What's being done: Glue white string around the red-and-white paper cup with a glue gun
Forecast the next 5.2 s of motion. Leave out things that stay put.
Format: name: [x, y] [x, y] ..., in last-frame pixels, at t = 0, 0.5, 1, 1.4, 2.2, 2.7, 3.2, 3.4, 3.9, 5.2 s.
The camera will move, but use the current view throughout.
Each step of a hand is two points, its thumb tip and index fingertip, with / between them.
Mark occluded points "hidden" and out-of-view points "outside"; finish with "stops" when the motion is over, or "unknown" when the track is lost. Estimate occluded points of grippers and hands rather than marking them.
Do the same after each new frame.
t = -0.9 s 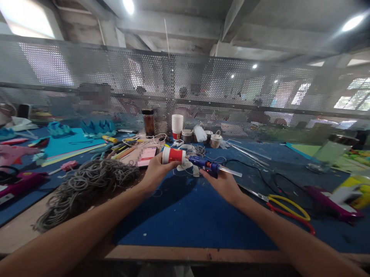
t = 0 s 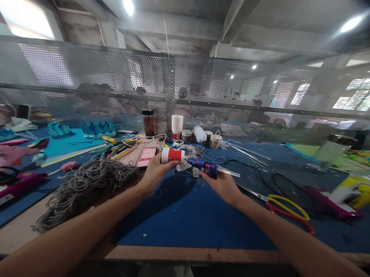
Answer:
red-and-white paper cup: [173, 155] [172, 155] [174, 157] [175, 157] [174, 157] [175, 157] [177, 159] [176, 158] [177, 159] [178, 163]
blue glue gun: [205, 167] [204, 167] [206, 166] [208, 165] [228, 155] [237, 164] [236, 165] [242, 170] stops
white string: [189, 172] [189, 171] [189, 172] [189, 172] [200, 168] [202, 169] [203, 169] [200, 165] [193, 167] [195, 166]
left hand: [180, 161]/[177, 155] [180, 161]/[177, 155] [181, 162]/[178, 157] [182, 163]/[179, 157] [181, 163]/[178, 156] [181, 164]/[179, 156] [183, 163]/[181, 158] [183, 163]/[181, 159] stops
right hand: [201, 172]/[202, 171] [201, 172]/[203, 171] [201, 171]/[203, 169] [202, 169]/[204, 168] [226, 159]/[229, 151] [240, 171]/[242, 163] [238, 167]/[237, 160] [203, 168]/[204, 163] [193, 169]/[192, 169] [201, 168]/[195, 166]

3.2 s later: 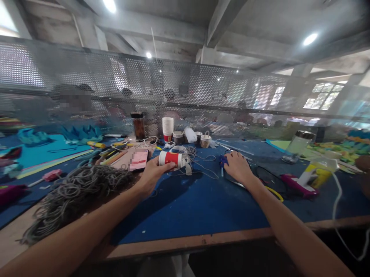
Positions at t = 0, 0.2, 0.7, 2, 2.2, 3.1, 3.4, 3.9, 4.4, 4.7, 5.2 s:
red-and-white paper cup: [170, 159] [170, 159] [170, 159] [172, 163] [172, 163] [174, 163] stops
white string: [195, 166] [192, 163] [186, 165] stops
left hand: [176, 163]/[174, 158] [176, 163]/[174, 159] [177, 163]/[175, 160] [177, 164]/[175, 161] [178, 165]/[176, 160] [181, 171]/[178, 163] [182, 175]/[181, 163] [182, 173]/[178, 166] stops
right hand: [226, 163]/[225, 157] [195, 166]/[196, 162] [186, 167]/[185, 168] [193, 165]/[188, 164] [194, 165]/[186, 162] [190, 167]/[188, 166] [188, 167]/[187, 167] [187, 168]/[186, 167] [188, 168]/[187, 167] stops

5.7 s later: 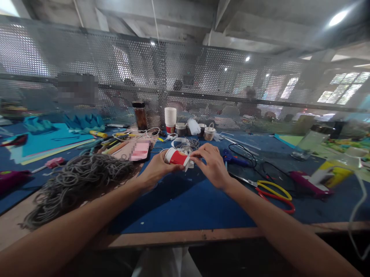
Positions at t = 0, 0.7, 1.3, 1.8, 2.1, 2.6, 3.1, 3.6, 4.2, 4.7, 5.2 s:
left hand: [186, 167]/[181, 157] [187, 168]/[183, 157] [186, 168]/[182, 156] [186, 168]/[182, 157] [186, 169]/[182, 157] [186, 169]/[182, 157] [186, 168]/[182, 158] [186, 167]/[183, 156] [180, 155]/[183, 155] [181, 158]/[183, 156] [177, 153]/[179, 152]

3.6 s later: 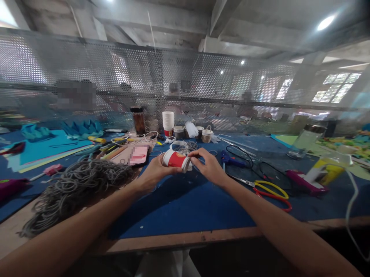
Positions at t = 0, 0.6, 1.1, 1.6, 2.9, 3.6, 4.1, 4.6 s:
red-and-white paper cup: [176, 160] [178, 162] [177, 163] [172, 156] [173, 157] [168, 153] [167, 152] [166, 151]
blue glue gun: [232, 159] [232, 159] [232, 159] [232, 159] [234, 157] [205, 138] [200, 154] [198, 158]
white string: [190, 158] [190, 158] [190, 158] [189, 159] [202, 161] [195, 163] [189, 169] [184, 167]
left hand: [184, 170]/[181, 159] [178, 158]/[181, 158] [179, 160]/[181, 159] [175, 157]/[177, 155] [176, 157]/[177, 156] [171, 153]/[172, 152] [171, 152]/[170, 150] [170, 152]/[169, 150]
right hand: [194, 158]/[189, 157] [193, 161]/[190, 158] [192, 162]/[188, 157] [193, 162]/[189, 159] [235, 159]/[233, 155] [203, 146]/[202, 148] [197, 161]/[198, 161] [194, 165]/[196, 164]

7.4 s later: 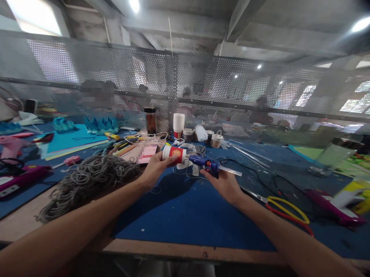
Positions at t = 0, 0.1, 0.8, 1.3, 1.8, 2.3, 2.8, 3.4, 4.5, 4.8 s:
blue glue gun: [206, 165] [206, 164] [207, 164] [208, 163] [208, 162] [209, 162] [209, 161] [208, 162] [215, 157] [222, 144]
white string: [191, 172] [191, 172] [192, 173] [192, 173] [193, 174] [194, 174] [194, 174] [194, 174] [198, 175] [205, 169]
right hand: [202, 170]/[205, 167] [202, 170]/[205, 168] [203, 169]/[206, 167] [204, 168]/[206, 165] [205, 168]/[207, 164] [205, 167]/[207, 165] [205, 167]/[207, 164] [204, 169]/[205, 166] [209, 164]/[209, 170] [221, 151]/[221, 157]

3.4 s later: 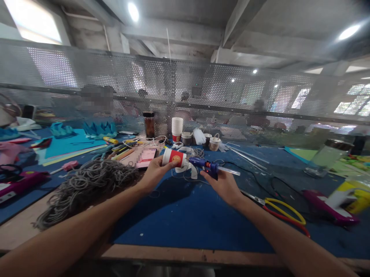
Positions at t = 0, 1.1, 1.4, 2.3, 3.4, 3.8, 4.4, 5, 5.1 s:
red-and-white paper cup: [175, 158] [173, 160] [175, 161] [176, 160] [175, 159] [178, 164] [180, 167] stops
blue glue gun: [206, 165] [212, 160] [219, 148] [234, 167] [234, 163] stops
white string: [192, 177] [196, 178] [203, 172] [203, 167] [192, 167] stops
left hand: [178, 161]/[178, 159] [178, 160]/[178, 159] [179, 161]/[179, 159] [178, 160]/[181, 160] [177, 158]/[180, 159] [180, 163]/[182, 164] [183, 167]/[183, 170] stops
right hand: [202, 172]/[203, 169] [206, 166]/[207, 173] [218, 154]/[219, 160] [239, 173]/[239, 166] [190, 172]/[191, 173] [194, 165]/[194, 168] stops

